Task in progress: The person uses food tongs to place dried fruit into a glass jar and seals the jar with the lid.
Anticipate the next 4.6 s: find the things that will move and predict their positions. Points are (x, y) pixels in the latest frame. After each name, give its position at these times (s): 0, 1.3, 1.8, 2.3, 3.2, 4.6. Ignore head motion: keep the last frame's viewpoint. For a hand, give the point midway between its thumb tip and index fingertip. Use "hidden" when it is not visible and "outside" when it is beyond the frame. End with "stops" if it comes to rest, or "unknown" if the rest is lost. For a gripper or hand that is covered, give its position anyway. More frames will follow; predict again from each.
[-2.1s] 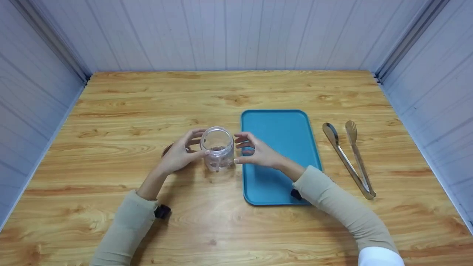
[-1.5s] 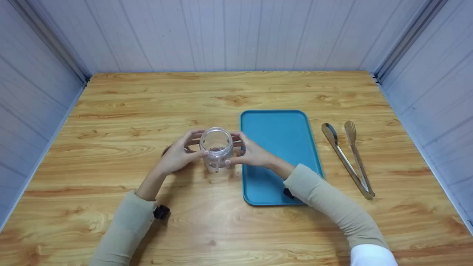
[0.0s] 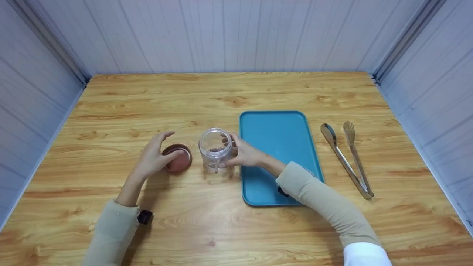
clear glass jar: (217, 151) (216, 151) (216, 151) (217, 150) (221, 143) (235, 146)
reddish-brown jar lid: (177, 158) (177, 158) (177, 158) (176, 156) (177, 145) (182, 145)
left hand: (176, 141) (171, 158) (171, 160) (171, 156) (174, 144) (180, 138)
right hand: (220, 148) (217, 148) (217, 148) (218, 147) (220, 139) (234, 142)

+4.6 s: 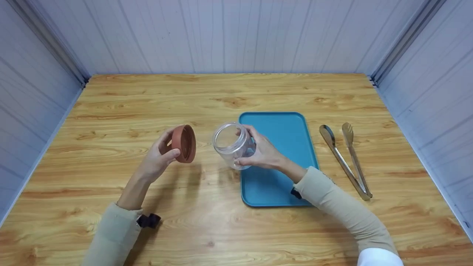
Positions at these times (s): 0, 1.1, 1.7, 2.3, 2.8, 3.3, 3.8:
clear glass jar: (234, 146) (236, 152) (238, 156) (240, 156) stops
reddish-brown jar lid: (184, 144) (199, 149) (212, 151) (218, 153) (221, 154) (223, 155) (225, 155)
left hand: (180, 138) (198, 143) (212, 147) (219, 148) (222, 149) (224, 150) (226, 151)
right hand: (233, 143) (236, 153) stops

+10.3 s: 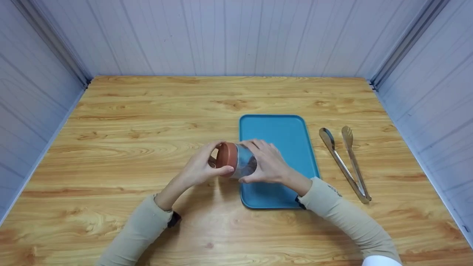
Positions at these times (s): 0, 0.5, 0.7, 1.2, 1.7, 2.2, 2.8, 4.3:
clear glass jar: (245, 161) (246, 161) (245, 159) (246, 156) (244, 156) (241, 159) (231, 161) (221, 159)
reddish-brown jar lid: (227, 159) (228, 157) (228, 155) (233, 148) (235, 146) (235, 146) (231, 149) (220, 147)
left hand: (227, 153) (228, 152) (227, 152) (222, 151) (224, 149) (223, 148) (219, 149) (209, 146)
right hand: (237, 160) (237, 159) (238, 157) (241, 152) (241, 150) (242, 143) (236, 149) (226, 146)

